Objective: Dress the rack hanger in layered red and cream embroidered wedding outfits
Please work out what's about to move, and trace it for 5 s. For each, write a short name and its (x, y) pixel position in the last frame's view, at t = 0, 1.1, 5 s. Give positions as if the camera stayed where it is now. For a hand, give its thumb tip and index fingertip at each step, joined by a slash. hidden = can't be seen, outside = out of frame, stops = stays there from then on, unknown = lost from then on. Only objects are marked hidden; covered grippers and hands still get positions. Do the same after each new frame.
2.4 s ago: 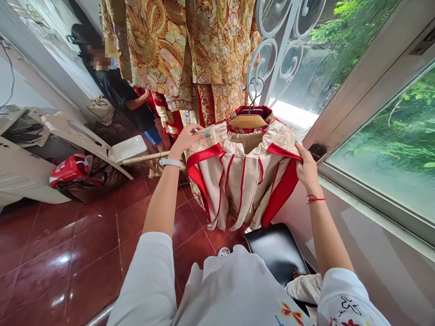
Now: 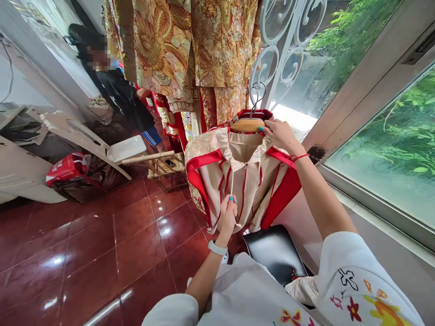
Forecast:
left hand: (233, 195)/(235, 202) (237, 217)/(236, 230) (251, 195)/(248, 208)
right hand: (261, 127)/(262, 132) (245, 124)/(249, 120) (234, 146)/(238, 153)

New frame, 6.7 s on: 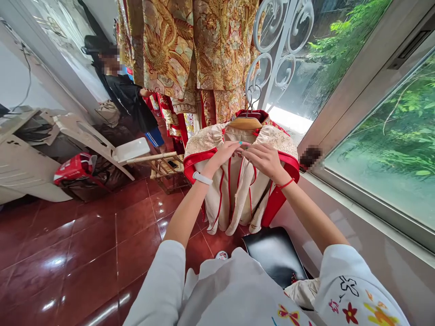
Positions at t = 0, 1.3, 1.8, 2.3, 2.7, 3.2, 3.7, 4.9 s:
left hand: (242, 145)/(249, 146) (204, 168)/(201, 159) (238, 152)/(234, 159) (221, 146)/(218, 154) (222, 153)/(226, 138) (235, 147)/(241, 143) (218, 147)/(220, 150) (198, 137)/(198, 139)
right hand: (246, 155)/(241, 157) (252, 161)/(248, 155) (250, 152)/(253, 151) (261, 145)/(261, 145) (260, 150)/(257, 150) (234, 146)/(233, 149) (256, 142)/(256, 146) (289, 154)/(284, 133)

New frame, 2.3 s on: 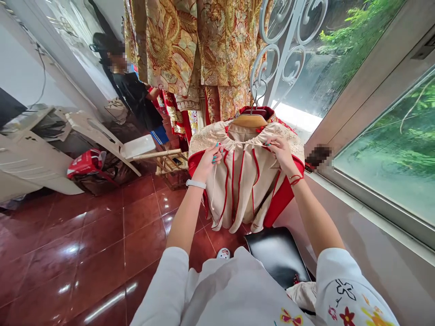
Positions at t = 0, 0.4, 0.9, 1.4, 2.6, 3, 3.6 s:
left hand: (225, 143)/(221, 151) (226, 150)/(230, 135) (239, 144)/(245, 140) (222, 144)/(223, 148) (202, 134)/(202, 136) (203, 134)/(200, 137) (207, 143)/(200, 131)
right hand: (267, 142)/(266, 142) (265, 148)/(262, 148) (238, 143)/(237, 147) (261, 139)/(260, 143) (295, 152)/(291, 131) (300, 141)/(290, 132) (283, 151)/(288, 130)

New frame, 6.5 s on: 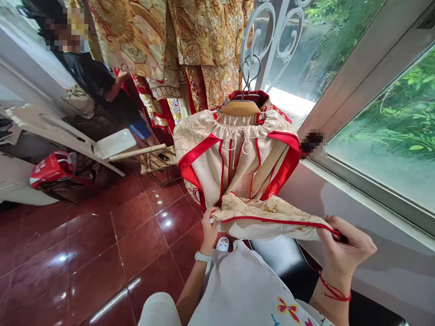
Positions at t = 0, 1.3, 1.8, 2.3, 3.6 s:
cream drawstring skirt with red trim: (239, 163) (239, 163) (234, 165) (241, 169) (259, 169)
cream and gold embroidered jacket: (272, 219) hidden hidden (175, 150) (194, 160)
right hand: (321, 224)/(336, 244) (258, 188)/(254, 180) (269, 138)/(272, 123) (276, 138)/(270, 132) (251, 138)/(252, 136)

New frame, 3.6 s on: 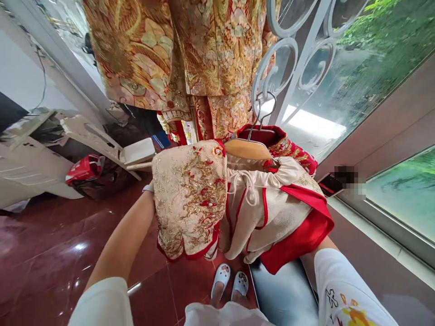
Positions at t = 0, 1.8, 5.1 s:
cream drawstring skirt with red trim: (268, 213) (232, 259) (232, 259)
cream and gold embroidered jacket: (190, 199) (216, 198) (234, 172)
right hand: (262, 178)/(263, 174) (340, 147)/(344, 153) (313, 247)/(308, 229)

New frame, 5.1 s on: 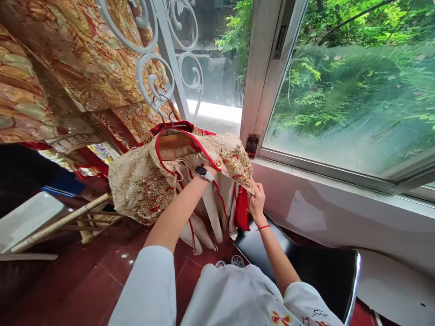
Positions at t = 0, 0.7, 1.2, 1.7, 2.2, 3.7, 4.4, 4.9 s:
cream and gold embroidered jacket: (173, 172) (172, 178) (179, 180) (177, 189) (185, 181) (194, 182) (197, 181) (199, 178)
right hand: (249, 193)/(243, 184) (217, 209)/(214, 189) (223, 186)/(224, 179) (203, 186)/(211, 191) (210, 192)/(211, 188) (216, 222)/(217, 226) (229, 212)/(234, 209) (236, 203)/(239, 203)

